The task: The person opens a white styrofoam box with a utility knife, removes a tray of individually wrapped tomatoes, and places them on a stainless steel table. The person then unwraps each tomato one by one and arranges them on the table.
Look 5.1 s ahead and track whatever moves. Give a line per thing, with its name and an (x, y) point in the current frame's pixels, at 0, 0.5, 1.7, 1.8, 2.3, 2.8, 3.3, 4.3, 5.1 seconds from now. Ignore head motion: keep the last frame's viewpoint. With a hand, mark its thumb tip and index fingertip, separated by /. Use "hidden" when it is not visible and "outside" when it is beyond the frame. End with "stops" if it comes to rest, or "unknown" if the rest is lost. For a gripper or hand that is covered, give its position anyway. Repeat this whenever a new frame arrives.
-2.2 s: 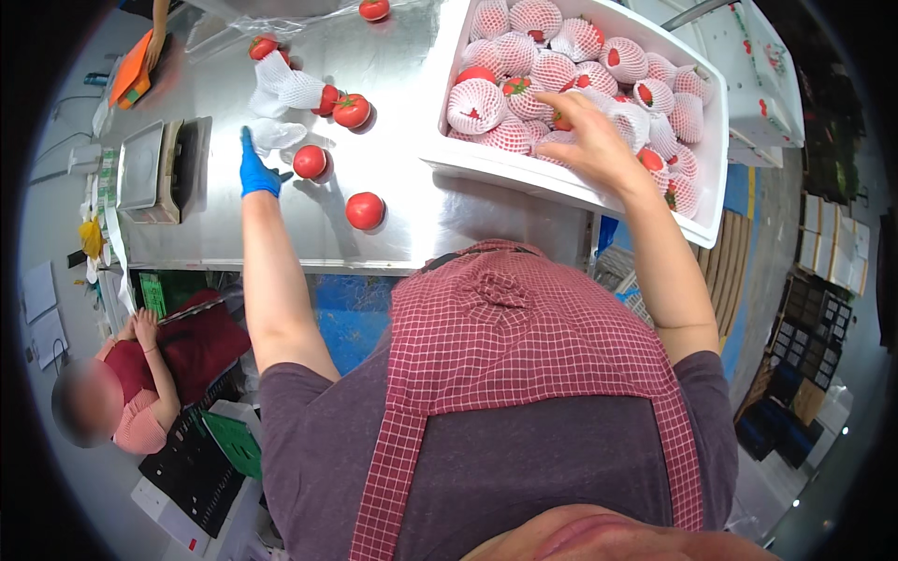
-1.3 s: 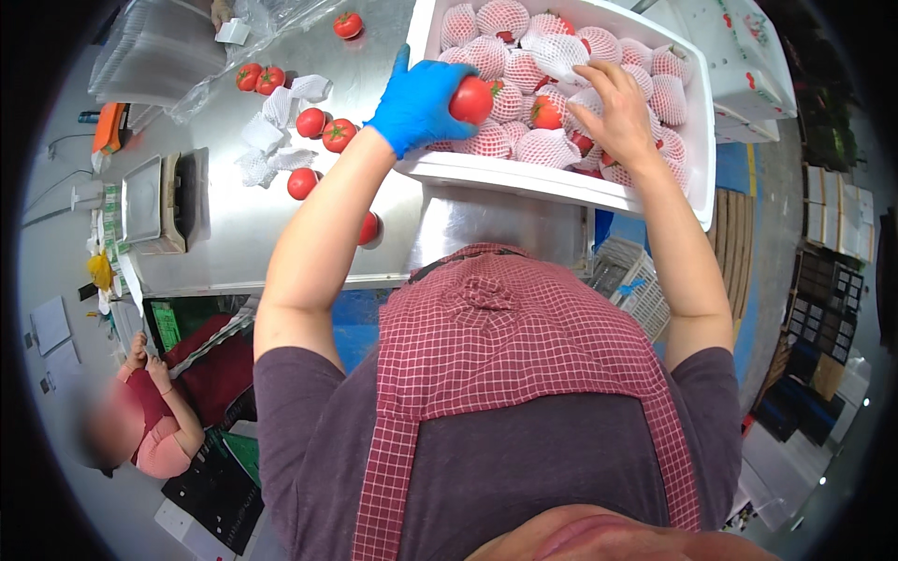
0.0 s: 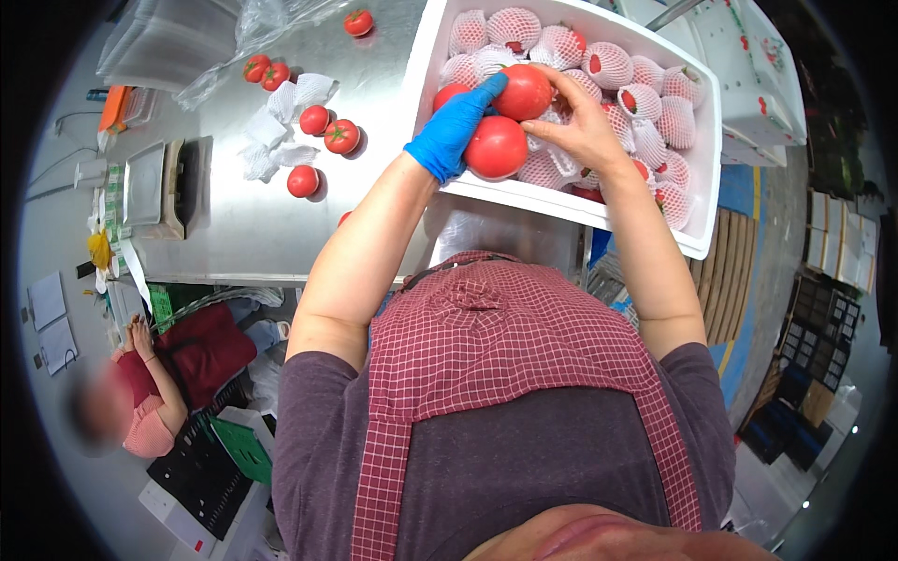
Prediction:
red tomato: (495, 147) (481, 125) (511, 233) stops
red tomato: (522, 91) (562, 60) (190, 152) stops
red tomato: (450, 98) (450, 98) (450, 98) (450, 98) (450, 98) (451, 105) (380, 123) (228, 181) (228, 181)
red tomato: hidden hidden (545, 162) (542, 159) (549, 127) (554, 128) (558, 129) (341, 250) (278, 186)
white foam net: (494, 63) (494, 63) (494, 63) (493, 65) (446, 51) (264, 134) (259, 147) stops
left hand: (502, 82)/(510, 91) (455, 59)/(493, 71) (495, 132)/(513, 72) (494, 131)/(515, 78) (473, 52)/(467, 26) (331, 111)/(299, 85) (384, 101)/(382, 85) (345, 226)/(355, 219) (279, 185)/(302, 172)
right hand: (528, 127)/(534, 69) (568, 86)/(577, 51) (553, 163)/(537, 118) (553, 175)/(534, 134) (494, 48)/(473, 24) (462, 122)/(454, 83) (558, 126)/(560, 96) (371, 177)/(345, 168) (464, 87)/(466, 81)

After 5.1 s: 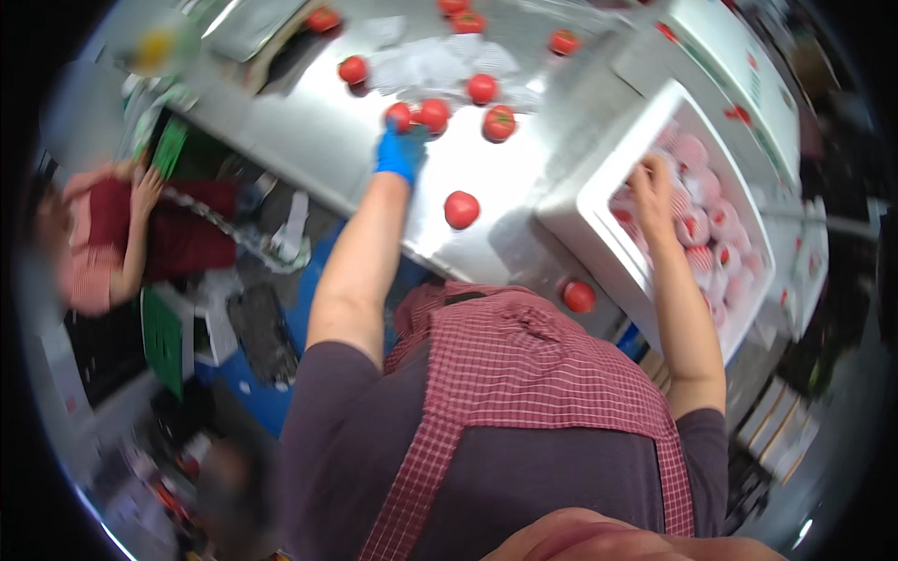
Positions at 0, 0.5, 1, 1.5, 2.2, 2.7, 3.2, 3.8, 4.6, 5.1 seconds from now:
red tomato: (400, 116) (455, 98) stops
red tomato: hidden hidden hidden (702, 165) (714, 222) (693, 215) (462, 115) (435, 148) stops
red tomato: hidden (705, 185) (705, 185) (705, 185) (705, 185) (705, 185) (700, 182) (692, 167) (637, 151) (449, 124)
red tomato: hidden hidden hidden hidden (729, 220) (729, 220) (729, 220) (729, 220) (717, 206) (707, 216)
tomato in foam net: hidden (592, 198) (631, 188) stops
white foam net: hidden hidden hidden (684, 152) (696, 216) (694, 227) (665, 247) stops
white foam net: hidden hidden hidden hidden (725, 199) (725, 199) (696, 176) (667, 155) (649, 153) (649, 153)
white foam net: hidden hidden hidden hidden (729, 220) (729, 220) (729, 220) (729, 220) (715, 205) (709, 208)
left hand: (398, 116)/(418, 119) (517, 136)/(508, 117) (643, 180)/(651, 144) (649, 200)/(661, 179) (683, 237)/(690, 172) (678, 235)/(680, 185) (484, 126)/(465, 108) (683, 182)/(678, 152) (641, 102)/(647, 127) (473, 72)/(453, 53)
right hand: (633, 166)/(633, 161) (588, 216)/(597, 191) (633, 206)/(632, 173) (668, 154)/(695, 145) (684, 242)/(705, 195) (686, 226)/(694, 202) (711, 184)/(715, 191) (672, 174)/(702, 155) (707, 210)/(730, 201) (695, 226)/(704, 221)

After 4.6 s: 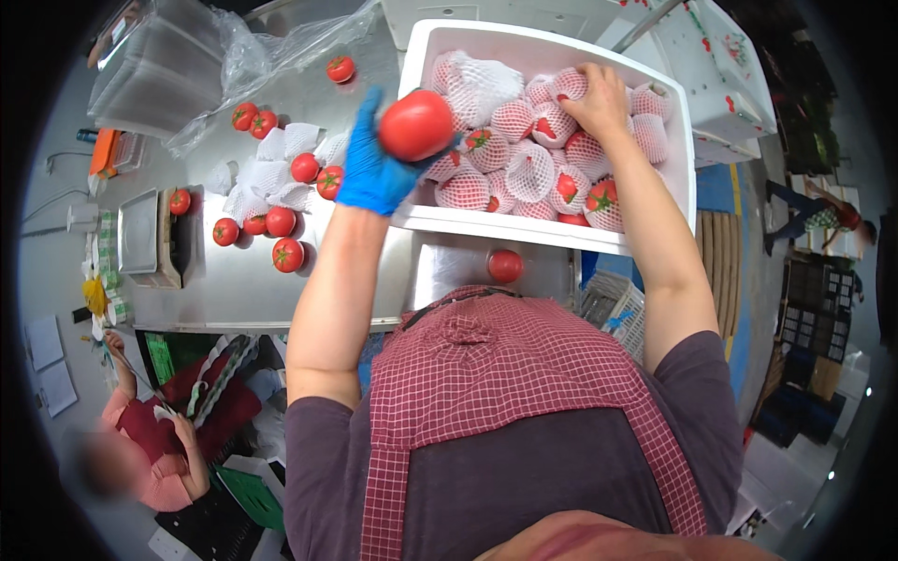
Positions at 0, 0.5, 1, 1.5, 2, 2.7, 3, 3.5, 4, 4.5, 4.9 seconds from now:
red tomato: (417, 125) (307, 214) (414, 280) stops
red tomato: (568, 87) (545, 112) (543, 111) (443, 94) (278, 179) (313, 107) stops
red tomato: (443, 73) (443, 73) (443, 73) (443, 73) (451, 70) (520, 104) (524, 117) (500, 127) (379, 122) (256, 144) (256, 144)
red tomato: (614, 126) (614, 126) (614, 126) (614, 126) (614, 126) (614, 126) (614, 126) (614, 126) (610, 122) (600, 117) (540, 130)
white foam net: (568, 87) (551, 99) (550, 89) (524, 135) hidden hidden hidden hidden hidden hidden hidden
white foam net: (443, 73) (443, 73) (443, 73) (443, 73) (451, 70) (520, 104) (526, 115) (534, 124) (512, 109) stops
white foam net: (615, 126) (615, 126) (615, 126) (615, 126) (615, 126) (615, 126) (615, 126) (615, 126) (610, 122) (601, 118) (548, 129)
left hand: (373, 90)/(417, 93) (284, 169)/(264, 165) (539, 135)/(523, 113) (441, 108)/(431, 84) (270, 192)/(253, 197) (501, 131)/(486, 97) (513, 144)/(494, 99) (515, 149)/(492, 105) (339, 117)/(400, 105) (447, 115)/(467, 104) (534, 146)/(523, 117)
right hand: (566, 98)/(583, 69) (553, 127)/(561, 114) (535, 133)/(551, 88) (539, 141)/(533, 121) (442, 83)/(467, 67) (539, 102)/(524, 102) (534, 107)/(520, 116) (541, 102)/(528, 114) (611, 112)/(624, 95) (590, 127)/(611, 99) (556, 142)/(557, 125)

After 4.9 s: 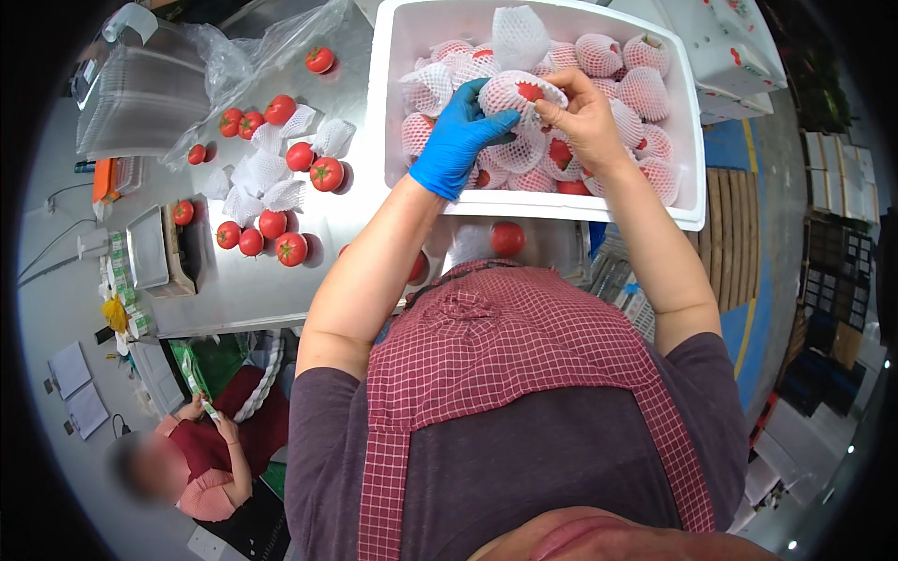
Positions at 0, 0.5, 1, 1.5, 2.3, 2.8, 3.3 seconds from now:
red tomato: (516, 95) (502, 105) (415, 93) (294, 194) (299, 183) stops
red tomato: hidden (541, 85) (541, 85) (539, 77) (504, 85) (536, 57) (540, 69)
white foam net: (519, 94) (515, 111) (539, 177) (515, 143) stops
white foam net: hidden (541, 85) (541, 85) (539, 80) (506, 76) (502, 116) (524, 148)
left hand: (513, 113)/(502, 83) (519, 124)/(503, 90) (383, 92)/(417, 74) (286, 198)/(283, 199) (499, 95)/(482, 70) (481, 106)/(476, 85) (530, 156)/(527, 123)
right hand: (538, 106)/(538, 87) (549, 131)/(551, 134) (553, 171)/(546, 169) (542, 93)/(534, 60) (527, 98)/(534, 77) (536, 78)/(541, 54) (538, 86)/(553, 43)

